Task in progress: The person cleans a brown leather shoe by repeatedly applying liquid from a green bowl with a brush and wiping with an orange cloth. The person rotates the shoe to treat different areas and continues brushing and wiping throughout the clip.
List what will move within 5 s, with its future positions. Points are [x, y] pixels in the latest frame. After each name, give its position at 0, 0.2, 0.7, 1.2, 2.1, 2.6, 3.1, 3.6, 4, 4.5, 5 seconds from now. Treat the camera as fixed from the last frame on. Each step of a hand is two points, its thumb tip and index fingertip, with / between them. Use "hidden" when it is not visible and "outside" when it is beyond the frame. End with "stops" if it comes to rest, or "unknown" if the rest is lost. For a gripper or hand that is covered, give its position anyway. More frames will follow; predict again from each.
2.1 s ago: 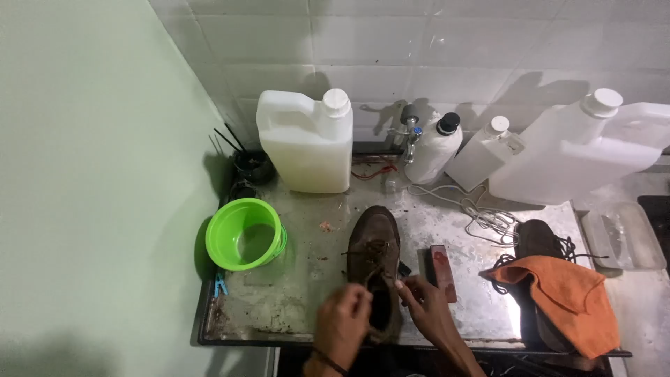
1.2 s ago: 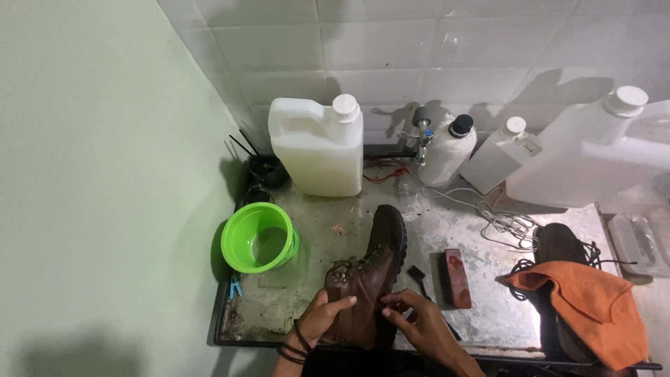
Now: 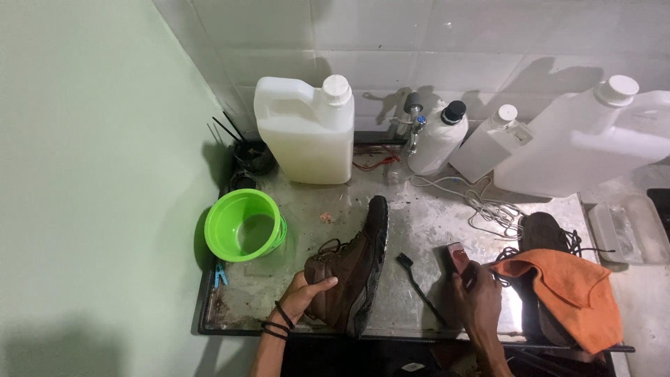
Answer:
brown leather boot: [354, 272] [354, 272] [353, 273] [354, 276] [354, 278] [354, 278] [352, 274] [371, 268] [369, 267] stops
thin black scrubbing brush: [422, 290] [419, 288] [422, 279] [239, 227] [208, 230] [231, 228] [276, 230] [416, 300] [408, 316] [398, 315] [407, 302]
left hand: [337, 279]/[306, 283] [338, 280]/[308, 283] [337, 280]/[307, 284] [336, 281]/[314, 288] [335, 283]/[314, 289] [334, 282]/[310, 289] [335, 280]/[328, 272] [357, 278]/[328, 277] [352, 278]/[320, 278] stops
right hand: [457, 276]/[465, 282] [422, 285]/[425, 279] [433, 275]/[420, 282] [267, 220]/[270, 223] [253, 227]/[253, 238] [257, 218]/[263, 226] [296, 229]/[292, 217] [421, 316]/[413, 316] [403, 318]/[402, 326] [406, 328]/[410, 343] [403, 320]/[417, 341]

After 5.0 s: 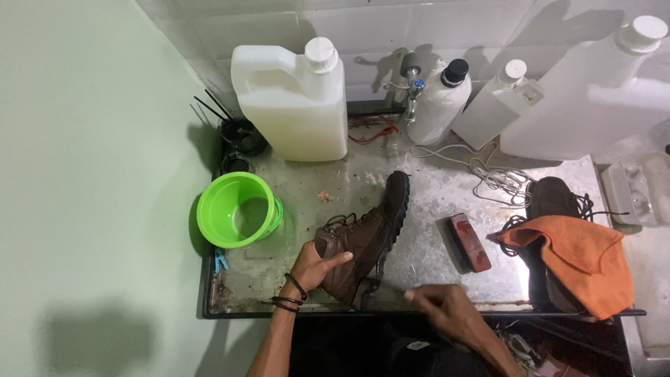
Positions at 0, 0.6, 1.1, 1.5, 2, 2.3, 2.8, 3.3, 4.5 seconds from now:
brown leather boot: [366, 243] [371, 230] [369, 229] [368, 230] [365, 231] [367, 230] [369, 230] [373, 228] [384, 233]
thin black scrubbing brush: [401, 293] [402, 289] [402, 279] [410, 269] [414, 256] [403, 272] [419, 243] [405, 261] [435, 239]
left hand: [350, 255]/[321, 258] [357, 237]/[321, 239] [353, 236]/[319, 237] [353, 237]/[325, 236] [351, 240]/[319, 236] [343, 242]/[340, 235] [343, 242]/[341, 234] [380, 229]/[367, 207] [390, 236]/[382, 221]
right hand: [406, 296]/[420, 316] [408, 297]/[402, 299] [408, 286]/[402, 296] [415, 275]/[407, 285] [422, 264]/[416, 263] [407, 276]/[398, 273] [423, 246]/[416, 251] [406, 266]/[402, 269] [438, 244]/[442, 240]

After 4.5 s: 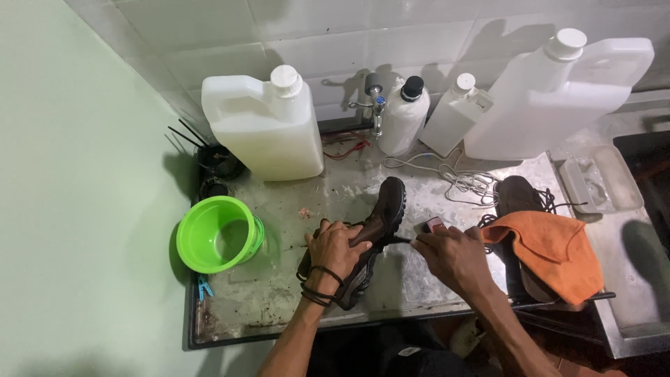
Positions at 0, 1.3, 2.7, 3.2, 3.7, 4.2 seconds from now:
thin black scrubbing brush: [411, 241] [412, 240] [409, 252] [409, 248] [406, 254] [405, 256]
right hand: [414, 245]/[418, 241] [415, 246]/[418, 243] [412, 255]/[412, 256] [413, 255]/[413, 255] [405, 257]/[405, 255] [408, 260]/[408, 262]

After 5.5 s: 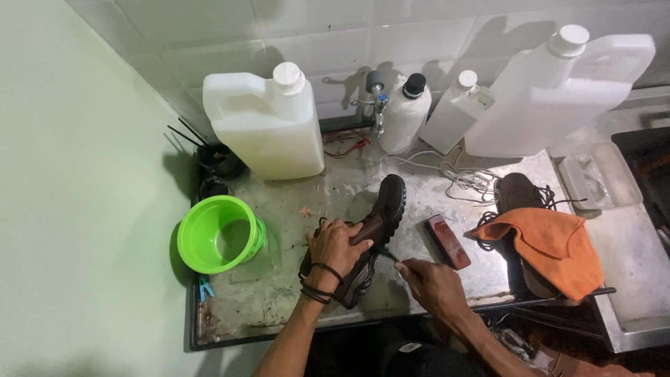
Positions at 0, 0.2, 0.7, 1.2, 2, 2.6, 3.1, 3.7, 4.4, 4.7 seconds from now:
brown leather boot: [363, 239] [363, 238] [360, 237] [360, 237] [361, 237] [358, 236] [360, 236] [361, 237] [362, 236] [381, 245]
thin black scrubbing brush: [398, 263] [406, 258] [392, 271] [389, 280] [377, 292] [396, 271] [387, 276] [403, 254] [401, 255] [423, 261]
left hand: [371, 243]/[362, 228] [371, 242]/[362, 226] [368, 241]/[359, 225] [368, 240]/[359, 223] [368, 240]/[359, 224] [366, 240]/[356, 224] [367, 239]/[358, 224] [367, 238]/[358, 221] [369, 239]/[361, 224] [388, 247]/[378, 232]
right hand: [400, 268]/[401, 274] [407, 262]/[406, 267] [394, 277]/[395, 294] [390, 287]/[388, 297] [375, 299]/[380, 306] [400, 274]/[398, 287] [388, 283]/[386, 290] [402, 257]/[408, 273] [401, 260]/[400, 265] [422, 266]/[424, 276]

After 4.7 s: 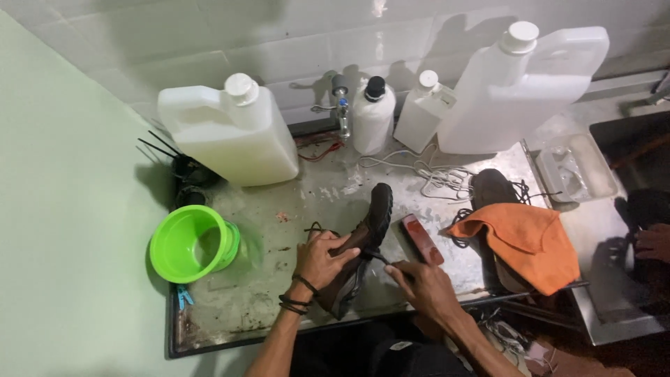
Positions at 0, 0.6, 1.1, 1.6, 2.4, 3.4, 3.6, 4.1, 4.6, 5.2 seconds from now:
thin black scrubbing brush: [389, 264] [384, 279] [380, 279] [376, 286] [370, 287] [391, 262] [377, 282] [397, 255] [395, 247] [372, 244]
right hand: [388, 269]/[392, 279] [381, 284]/[389, 296] [380, 285]/[377, 291] [375, 292]/[376, 298] [366, 293]/[377, 309] [386, 266]/[388, 270] [376, 289]/[380, 301] [395, 261]/[402, 278] [395, 256]/[404, 269] [202, 254]/[207, 256]

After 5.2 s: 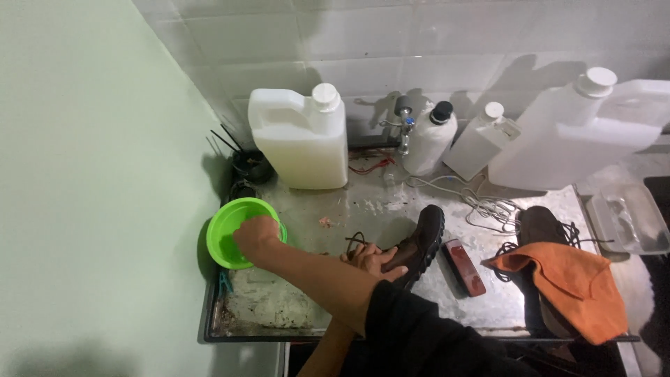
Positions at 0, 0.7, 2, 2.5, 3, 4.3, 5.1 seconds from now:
brown leather boot: [398, 264] [390, 278] [386, 274] stops
thin black scrubbing brush: [430, 260] [404, 249] [461, 257] [463, 253] [456, 270] [421, 302] [405, 318]
left hand: [403, 270]/[396, 251] [395, 273]/[399, 258] [392, 278]/[390, 259] [393, 281]/[390, 263] [392, 279]/[390, 261] stops
right hand: [252, 246]/[256, 249] [407, 260]/[403, 260] [464, 262]/[463, 274] [467, 257]/[464, 260] [456, 277]/[449, 279] [424, 305]/[421, 317] [408, 324]/[415, 345]

